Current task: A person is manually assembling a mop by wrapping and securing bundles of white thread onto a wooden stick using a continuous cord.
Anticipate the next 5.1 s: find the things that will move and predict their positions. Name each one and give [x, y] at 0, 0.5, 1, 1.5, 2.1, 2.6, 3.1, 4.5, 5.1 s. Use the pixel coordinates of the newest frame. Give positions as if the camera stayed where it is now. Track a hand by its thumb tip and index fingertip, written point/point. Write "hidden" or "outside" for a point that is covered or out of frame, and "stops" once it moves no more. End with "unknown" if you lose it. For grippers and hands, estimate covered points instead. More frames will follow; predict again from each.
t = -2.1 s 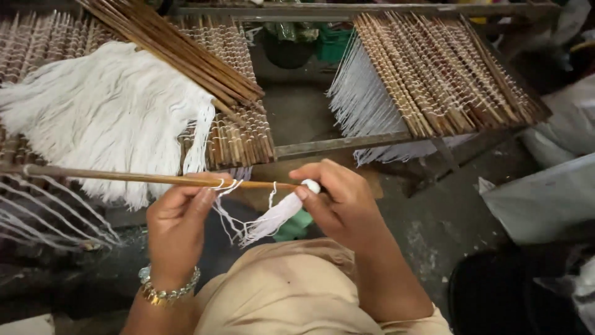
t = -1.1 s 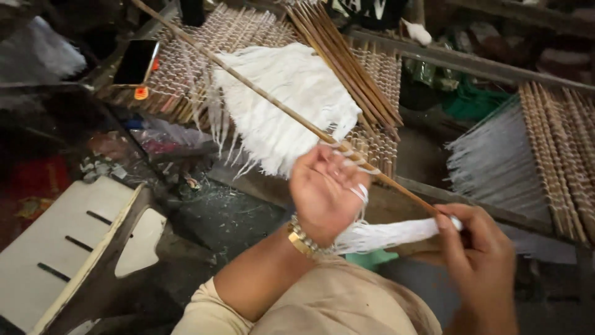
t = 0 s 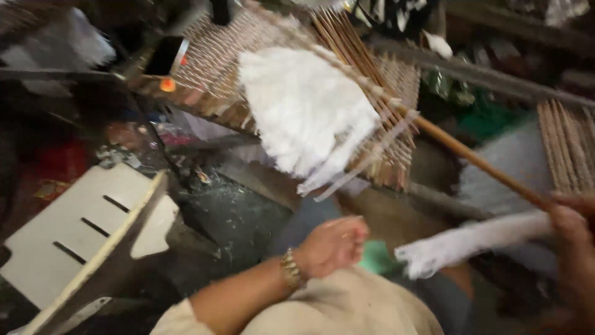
brown wooden stick with thread loops: [390, 102] [309, 123] [322, 119] [312, 113] [302, 127] [310, 117] [323, 100] [308, 105] [347, 115]
small bundle of white threads: [474, 238] [445, 237] [429, 241] [427, 233] [417, 244] [418, 237] [426, 229] [415, 233] [439, 226]
left hand: [361, 225]/[362, 231] [436, 229]/[439, 231] [400, 191]/[405, 198] [439, 242]/[435, 229] [427, 236]/[425, 234] [390, 190]/[394, 201] [437, 242]/[427, 215] [367, 168]/[368, 188] [322, 181]/[325, 206]
right hand: [567, 209]/[553, 201] [467, 228]/[462, 220] [465, 228]/[463, 218] [461, 225]/[446, 216] [436, 229]/[447, 227] [467, 223]/[453, 214] [457, 222]/[450, 207] [440, 218]/[437, 207] [499, 194]/[493, 198]

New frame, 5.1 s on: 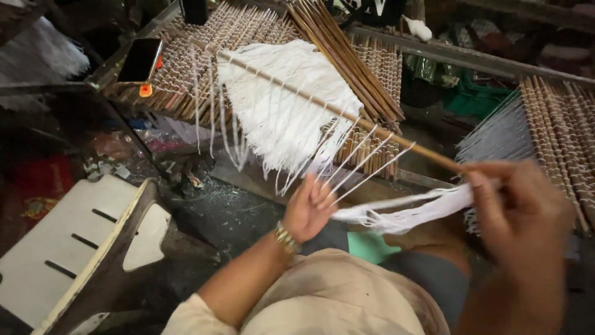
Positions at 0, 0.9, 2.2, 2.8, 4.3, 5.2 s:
brown wooden stick with thread loops: [325, 106] [294, 86] [285, 112] [285, 102] [307, 148] [289, 99]
small bundle of white threads: [423, 209] [422, 206] [391, 218] [402, 218] [415, 185] [415, 185]
left hand: [308, 175]/[313, 199] [389, 196]/[405, 182] [388, 187]/[403, 188] [417, 209]/[410, 207] [353, 177]/[365, 180] [406, 185]/[409, 186]
right hand: [478, 173]/[473, 177] [462, 179]/[461, 175] [438, 204]/[435, 193] [445, 202]/[433, 188] [484, 148]/[470, 152] [436, 200]/[445, 191]

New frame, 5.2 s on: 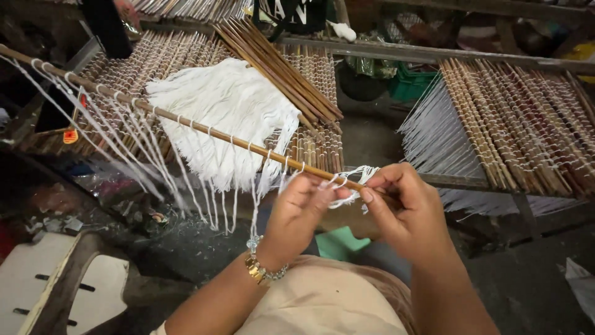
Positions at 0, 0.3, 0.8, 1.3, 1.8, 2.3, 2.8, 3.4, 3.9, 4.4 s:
brown wooden stick with thread loops: [200, 128] [199, 128] [202, 125] [436, 45] [544, 45] [457, 116] [459, 113] [464, 122] stops
small bundle of white threads: [358, 177] [358, 177] [358, 177] [358, 177] [358, 177] [358, 177] [358, 177] [358, 177] [372, 179] [382, 142]
left hand: [333, 188]/[338, 188] [338, 195]/[338, 192] [317, 184]/[322, 203] [309, 223]/[311, 237] [301, 244]/[303, 251] [299, 244]/[301, 249] [299, 241]/[300, 247] [298, 249]/[299, 253] [300, 245]/[300, 250] [327, 218]/[333, 210]
right hand: [366, 196]/[372, 186] [379, 194]/[375, 187] [381, 196]/[371, 186] [539, 104]/[541, 93] outside [479, 170]/[477, 161] [466, 171]/[474, 163] [390, 159]/[388, 156] [367, 177]/[374, 186] [397, 144]/[392, 139]

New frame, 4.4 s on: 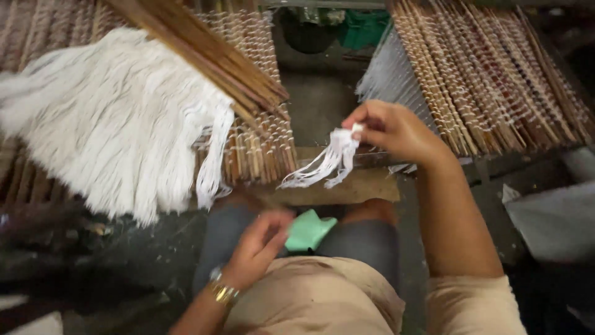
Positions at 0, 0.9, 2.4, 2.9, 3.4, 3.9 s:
small bundle of white threads: [335, 155] [194, 260] [185, 218] [179, 203] [362, 239] [398, 279]
pinkish wooden stick: hidden hidden [336, 181] [336, 187] [257, 209] [350, 228]
left hand: [284, 233]/[290, 220] [213, 238]/[215, 217] [156, 167]/[164, 160] [195, 182]/[178, 164] [326, 216]/[335, 207] [290, 221]/[306, 203]
right hand: [353, 135]/[346, 127] [243, 95]/[250, 80] [444, 192]/[446, 195] [435, 198]/[436, 208] [373, 231]/[359, 212] [356, 252]/[351, 228]

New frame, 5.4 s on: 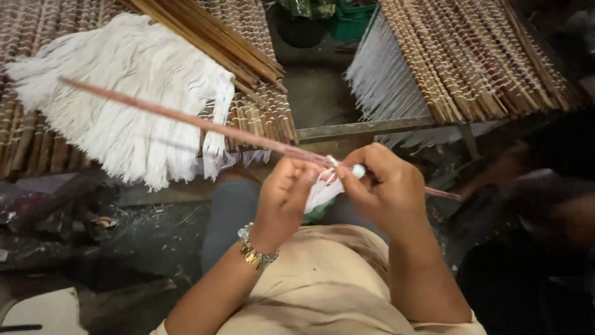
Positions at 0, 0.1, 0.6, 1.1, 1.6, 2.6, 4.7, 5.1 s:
small bundle of white threads: [325, 189] [327, 186] [328, 187] [321, 188] [326, 188] [317, 193] [401, 167] [348, 196]
pinkish wooden stick: [260, 142] [258, 135] [260, 139] [263, 140] [268, 140] [273, 141] [326, 79] [230, 130]
left hand: [314, 168]/[324, 170] [312, 168]/[317, 169] [329, 172]/[329, 171] [291, 148]/[303, 163] [312, 162]/[326, 167] [307, 166]/[303, 163] [305, 185]/[311, 192] [306, 147]/[323, 140]
right hand: [339, 173]/[345, 166] [342, 171]/[346, 165] [340, 169]/[342, 163] [358, 158]/[344, 156] [350, 168]/[348, 163] [347, 169]/[353, 165] [430, 124]/[427, 118] [401, 173]/[385, 160]

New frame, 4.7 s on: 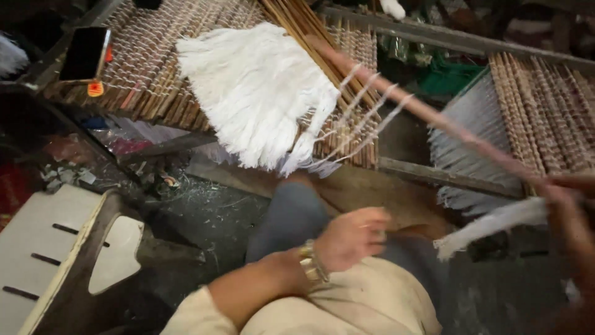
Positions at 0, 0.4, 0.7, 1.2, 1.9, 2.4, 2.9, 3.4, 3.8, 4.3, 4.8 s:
small bundle of white threads: [491, 223] [436, 230] [453, 225] [435, 225] [435, 222] [435, 218] [421, 224] [429, 221] [416, 221] [433, 223] hidden
pinkish wooden stick: [437, 119] [349, 136] [317, 123] [327, 107] [326, 99] [330, 101] [325, 106] [321, 104] [339, 115] [375, 132] hidden
left hand: [374, 209]/[378, 218] [413, 172]/[426, 171] [451, 217]/[454, 216] [428, 194]/[435, 202] [420, 184]/[428, 192] [421, 190]/[424, 184] [404, 179]/[395, 179] [386, 169]/[398, 185] [342, 134]/[348, 151] [327, 133]/[334, 152] [364, 204]/[361, 208]
right hand: [540, 191]/[536, 184] [503, 226]/[486, 208] [488, 219]/[475, 202] [479, 212]/[474, 203] [471, 208]/[467, 197] [476, 209]/[468, 196] [488, 214]/[470, 203] [468, 206]/[465, 203] [467, 204]/[457, 199] [506, 206]/[504, 196] unknown

